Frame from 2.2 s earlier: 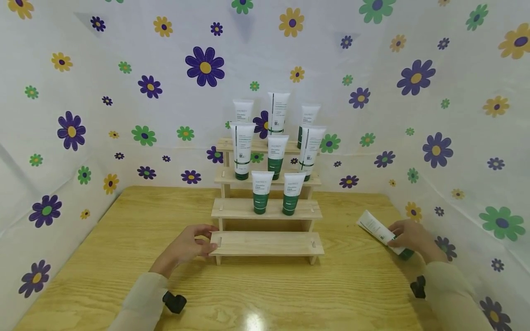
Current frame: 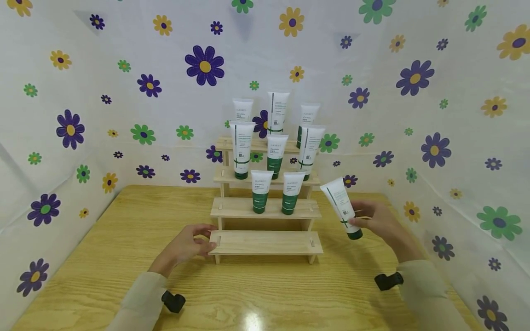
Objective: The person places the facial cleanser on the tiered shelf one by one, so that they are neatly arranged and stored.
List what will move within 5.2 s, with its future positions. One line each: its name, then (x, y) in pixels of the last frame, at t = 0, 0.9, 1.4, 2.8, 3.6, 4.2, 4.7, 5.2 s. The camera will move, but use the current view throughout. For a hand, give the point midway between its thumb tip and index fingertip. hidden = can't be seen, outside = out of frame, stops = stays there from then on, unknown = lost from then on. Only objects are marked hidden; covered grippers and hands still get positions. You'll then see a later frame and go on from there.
white facial cleanser tube with green cap: (342, 209) (328, 204) (316, 208) (289, 218) (279, 224) stops
right hand: (345, 211) (329, 207) (318, 210) (291, 219) (281, 225) stops

